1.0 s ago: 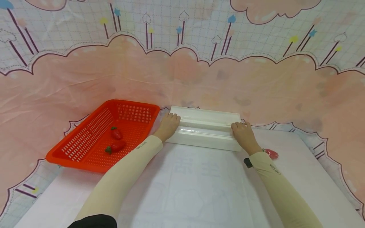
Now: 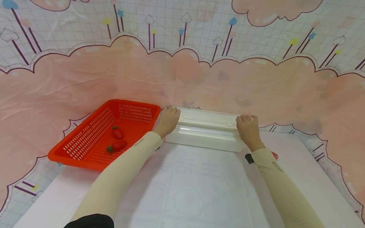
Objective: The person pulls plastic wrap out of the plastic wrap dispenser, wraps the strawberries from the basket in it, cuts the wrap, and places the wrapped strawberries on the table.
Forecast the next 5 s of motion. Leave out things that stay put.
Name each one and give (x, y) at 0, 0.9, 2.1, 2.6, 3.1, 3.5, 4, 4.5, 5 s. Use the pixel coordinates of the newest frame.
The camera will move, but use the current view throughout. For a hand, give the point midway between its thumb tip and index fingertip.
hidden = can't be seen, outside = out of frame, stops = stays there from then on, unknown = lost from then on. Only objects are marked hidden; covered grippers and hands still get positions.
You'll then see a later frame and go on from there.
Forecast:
clear plastic wrap sheet: (206, 126) (208, 122) (210, 115) (211, 113) (210, 113) (211, 115) (210, 124) (208, 142) (205, 156)
left hand: (172, 114) (173, 105) (172, 94) (173, 90) (172, 89) (170, 92) (166, 110) (162, 148) (164, 169)
right hand: (235, 120) (240, 114) (245, 102) (247, 99) (249, 97) (250, 101) (251, 115) (246, 153) (234, 183)

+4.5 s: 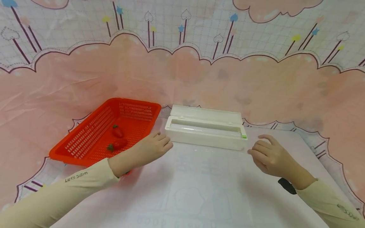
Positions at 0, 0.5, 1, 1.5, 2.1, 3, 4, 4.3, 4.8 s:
clear plastic wrap sheet: (208, 141) (205, 154) (204, 155) stops
left hand: (162, 146) (164, 167) (166, 173) (164, 174) (159, 157) (119, 127) (116, 129) (119, 134) (121, 132)
right hand: (246, 152) (234, 182) (229, 185) (227, 187) (228, 188) (227, 190) stops

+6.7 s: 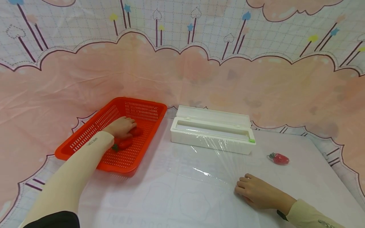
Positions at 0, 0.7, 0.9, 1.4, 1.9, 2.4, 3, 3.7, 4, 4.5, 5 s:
red strawberry: (135, 131) (131, 120) (137, 119) (161, 124) (192, 140) (212, 161) (211, 168) stops
left hand: (130, 133) (129, 121) (134, 120) (156, 124) (186, 140) (205, 158) (204, 165) (201, 166) (190, 165) (169, 168) (168, 168)

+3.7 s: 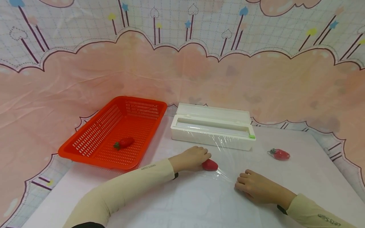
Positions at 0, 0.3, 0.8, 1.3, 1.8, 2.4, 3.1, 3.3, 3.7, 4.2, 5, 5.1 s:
left hand: (201, 162) (190, 161) (170, 165) (169, 165) (163, 163) (166, 161) (167, 152) (168, 152) (169, 154) (176, 149) (197, 159) (197, 159)
right hand: (234, 191) (234, 192) (234, 192) (235, 190) (235, 190) (237, 187) (241, 164) (240, 163) (238, 166) (236, 161) (212, 166) (212, 166)

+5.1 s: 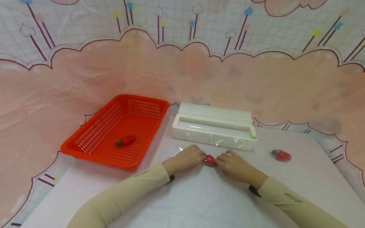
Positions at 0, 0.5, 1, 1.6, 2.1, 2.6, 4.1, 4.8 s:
clear plastic wrap sheet: (212, 148) (212, 147) (213, 146) (213, 145) (214, 144) (213, 142) (214, 139) (215, 139)
red strawberry: (209, 160) (211, 161) (211, 159) (212, 158) (212, 155) (213, 153) (214, 148) (214, 146)
left hand: (199, 158) (203, 157) (204, 159) (203, 158) (205, 154) (206, 154) (207, 146) (208, 145)
right hand: (214, 165) (213, 164) (212, 162) (212, 159) (210, 156) (210, 154) (211, 149) (211, 147)

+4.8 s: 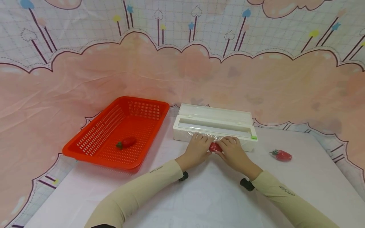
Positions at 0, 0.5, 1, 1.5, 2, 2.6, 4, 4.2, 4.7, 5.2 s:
clear plastic wrap sheet: (215, 139) (216, 140) (217, 140) (216, 140) (216, 139) (215, 139) (216, 143) (216, 143) (229, 152) (229, 152)
left hand: (208, 146) (209, 148) (210, 148) (210, 147) (206, 144) (206, 145) (206, 147) (207, 147) (224, 141) (238, 137)
right hand: (211, 148) (217, 149) (217, 153) (216, 149) (216, 147) (214, 149) (221, 150) (230, 145) (243, 137) (242, 137)

